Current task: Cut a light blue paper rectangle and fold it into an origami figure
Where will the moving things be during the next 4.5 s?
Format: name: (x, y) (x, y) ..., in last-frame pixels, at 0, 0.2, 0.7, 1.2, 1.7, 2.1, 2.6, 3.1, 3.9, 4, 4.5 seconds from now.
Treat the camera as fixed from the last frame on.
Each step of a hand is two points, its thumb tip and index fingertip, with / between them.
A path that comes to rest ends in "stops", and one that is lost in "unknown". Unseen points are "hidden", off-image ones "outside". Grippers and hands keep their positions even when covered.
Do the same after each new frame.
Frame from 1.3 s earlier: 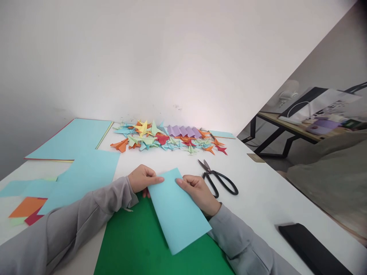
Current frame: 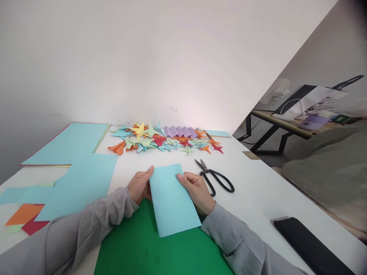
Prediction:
folded light blue paper rectangle: (173, 199) (173, 200) (174, 193) (175, 193) (172, 187) (171, 185) (169, 182) (161, 172) (167, 179) (167, 178) (169, 175)
left hand: (157, 165)/(158, 181) (158, 168)/(154, 178) (166, 180)/(160, 185) (163, 174)/(152, 189) (171, 190)/(170, 192) (171, 187)/(168, 189) (167, 184)/(165, 185) (162, 175)/(159, 175) (165, 180)/(164, 182) (165, 180)/(163, 183) (164, 174)/(156, 186)

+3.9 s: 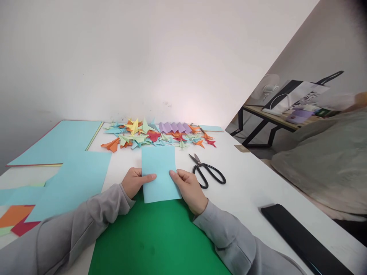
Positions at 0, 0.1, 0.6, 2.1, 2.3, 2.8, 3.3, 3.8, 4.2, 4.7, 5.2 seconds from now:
folded light blue paper rectangle: (161, 174) (160, 173) (163, 170) (164, 168) (165, 168) (167, 167) (168, 165) (169, 164) (169, 164) (168, 165) (166, 171)
left hand: (159, 175)/(158, 177) (159, 175)/(157, 178) (157, 169)/(150, 182) (160, 180)/(153, 193) (160, 180)/(153, 193) (161, 179)/(151, 192) (162, 182)/(152, 192) (163, 183)/(149, 193) (163, 183)/(149, 191) (162, 184)/(149, 195) (162, 184)/(149, 196)
right hand: (170, 171)/(177, 184) (170, 171)/(178, 184) (173, 168)/(181, 182) (175, 165)/(183, 179) (175, 165)/(184, 179) (177, 165)/(185, 179) (179, 165)/(187, 179) (179, 164)/(186, 178) (179, 164)/(186, 178) (178, 165)/(186, 179) (176, 167)/(183, 180)

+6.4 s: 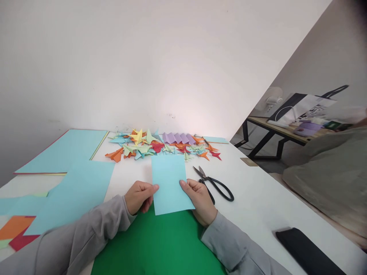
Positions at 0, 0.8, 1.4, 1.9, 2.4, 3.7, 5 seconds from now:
folded light blue paper rectangle: (171, 184) (172, 205) (157, 184) (160, 182) (167, 182) (169, 185) (166, 188)
left hand: (158, 184)/(150, 201) (163, 221)/(170, 224) (161, 199)/(165, 199) (150, 187)/(156, 188) (138, 174)/(143, 173) (150, 181)/(148, 185) (148, 175)/(144, 185)
right hand: (180, 181)/(185, 193) (179, 189)/(186, 198) (167, 207)/(163, 204) (177, 198)/(172, 202) (185, 191)/(178, 192) (196, 175)/(181, 176) (180, 185)/(177, 180)

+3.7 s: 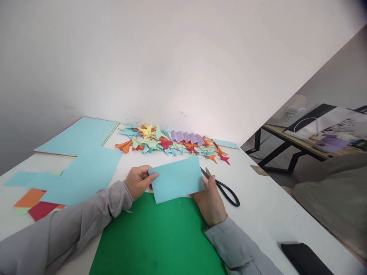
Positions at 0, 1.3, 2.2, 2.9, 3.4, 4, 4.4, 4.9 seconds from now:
folded light blue paper rectangle: (177, 180) (173, 182) (170, 182) (169, 181) (168, 181) (180, 177) (168, 180) (165, 179)
left hand: (158, 173)/(156, 178) (157, 168)/(151, 177) (170, 195)/(172, 194) (168, 196)/(164, 200) (168, 195)/(163, 197) (152, 179)/(151, 182) (165, 191)/(166, 193) (157, 186)/(162, 187)
right hand: (205, 173)/(189, 173) (188, 181)/(184, 176) (188, 179)/(188, 175) (174, 197)/(168, 199) (174, 196)/(167, 195) (189, 188)/(180, 186) (175, 193)/(168, 190) (181, 190)/(176, 188)

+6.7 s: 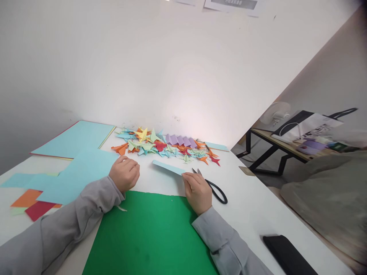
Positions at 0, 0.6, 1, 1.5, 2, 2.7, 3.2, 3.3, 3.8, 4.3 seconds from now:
folded light blue paper rectangle: (171, 168) (155, 178) (155, 177) (156, 177) (151, 178) (162, 172) (160, 174) (157, 176) (158, 179) (151, 173)
left hand: (141, 169)/(143, 171) (157, 187)/(155, 190) (152, 184)/(154, 185) (153, 185)/(155, 185) (159, 190)/(159, 188) (147, 177)/(147, 177) (150, 182)/(153, 178) (151, 184)/(155, 183) (154, 190)/(156, 191) (143, 179)/(148, 179)
right hand: (184, 178)/(178, 176) (164, 191)/(157, 187) (172, 186)/(167, 185) (168, 188)/(162, 184) (165, 190)/(159, 188) (179, 181)/(172, 179) (176, 183)/(168, 182) (171, 185)/(164, 184) (164, 193)/(158, 190) (177, 182)/(176, 174)

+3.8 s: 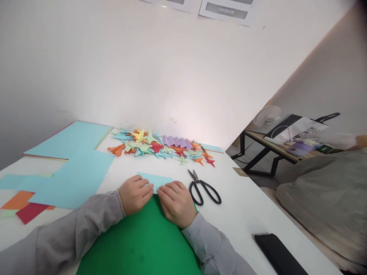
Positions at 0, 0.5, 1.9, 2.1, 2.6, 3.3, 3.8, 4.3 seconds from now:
folded light blue paper rectangle: (155, 181) (149, 175) (143, 171) (140, 169) stops
black-handled scissors: (200, 184) (200, 184) (200, 184) (198, 184) (192, 171) (186, 195) (176, 201) (176, 203)
left hand: (151, 192)/(153, 193) (141, 180)/(145, 181) (143, 169)/(142, 165) (141, 167)/(140, 163) stops
right hand: (161, 195)/(156, 192) (174, 184)/(173, 176) (197, 183)/(201, 173) (198, 189)/(199, 178) (195, 175)/(194, 172) (201, 184)/(174, 185) (188, 179)/(156, 194) (188, 181)/(156, 196)

